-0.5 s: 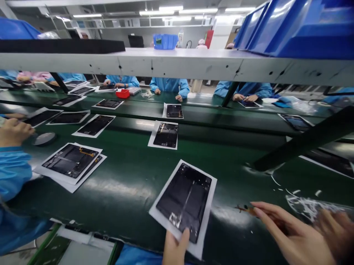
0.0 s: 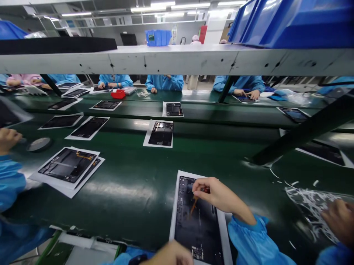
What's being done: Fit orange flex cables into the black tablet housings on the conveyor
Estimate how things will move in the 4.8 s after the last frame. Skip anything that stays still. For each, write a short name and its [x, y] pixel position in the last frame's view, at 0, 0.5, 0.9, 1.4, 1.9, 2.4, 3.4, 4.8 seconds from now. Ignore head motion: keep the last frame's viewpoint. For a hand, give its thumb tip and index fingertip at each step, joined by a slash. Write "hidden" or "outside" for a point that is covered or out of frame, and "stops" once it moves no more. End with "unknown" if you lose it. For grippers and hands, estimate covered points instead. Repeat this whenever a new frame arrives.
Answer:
orange flex cable: [195, 202] [187, 188] [184, 189] [185, 188] stops
right hand: [195, 193]/[195, 196] [187, 180]/[187, 182] [184, 182]/[183, 179] [185, 181]/[187, 177] [185, 180]/[188, 178] [185, 181]/[189, 178] [186, 182]/[189, 178] [199, 186]/[195, 186]

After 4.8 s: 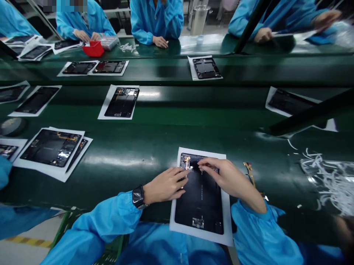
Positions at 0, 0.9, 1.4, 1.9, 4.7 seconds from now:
black tablet housing on white sheet: [200, 194] [140, 190] [141, 187] [143, 185] [188, 126]
orange flex cable: [188, 165] [155, 171] [150, 172] [152, 172] [181, 113]
orange flex cable: [252, 177] [252, 177] [252, 177] [252, 177] [244, 174]
left hand: [185, 190]/[188, 181] [179, 189]/[185, 169] [180, 191]/[184, 168] [180, 191]/[184, 168] [172, 108]/[171, 110]
right hand: [204, 165]/[198, 165] [185, 187]/[184, 189] [184, 188]/[185, 187] [183, 189]/[182, 188] [248, 164]/[246, 161]

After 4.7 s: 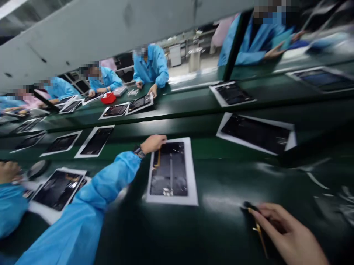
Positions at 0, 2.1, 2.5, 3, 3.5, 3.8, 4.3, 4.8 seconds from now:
black tablet housing on white sheet: [170, 169] [110, 146] stops
orange flex cable: [158, 158] [108, 140] stops
black tablet housing on white sheet: [256, 133] [176, 240] [177, 236] [184, 236] [182, 240] [173, 252] [178, 245] [177, 240]
orange flex cable: [258, 228] hidden hidden hidden outside [173, 232] [167, 203] [170, 199]
left hand: [166, 142]/[165, 143] [174, 183]/[172, 183] [180, 181]/[176, 181] [170, 183]/[167, 179] [172, 184]/[169, 180] outside/[183, 237] [156, 219]/[159, 216] [161, 218]/[167, 214]

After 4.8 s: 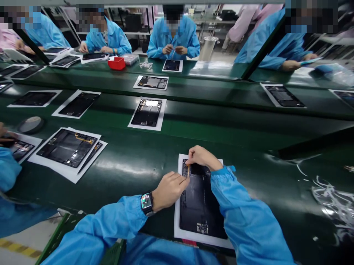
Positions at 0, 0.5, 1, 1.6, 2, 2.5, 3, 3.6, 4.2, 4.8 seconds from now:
left hand: [186, 184]/[189, 181] [186, 183]/[190, 179] [187, 187]/[189, 186] [188, 189]/[190, 187] [189, 190]/[190, 188] [189, 189]/[191, 183] [185, 194]/[190, 187] [184, 196]/[186, 191] [182, 196]/[186, 193] [179, 199]/[185, 194]
right hand: [187, 164]/[190, 161] [188, 166]/[191, 158] [189, 165]/[191, 159] [188, 165]/[192, 159] [188, 165]/[192, 159] [188, 165]/[192, 158] [187, 165]/[192, 158] [206, 184]/[201, 186] [201, 191]/[203, 192] [197, 191]/[195, 190]

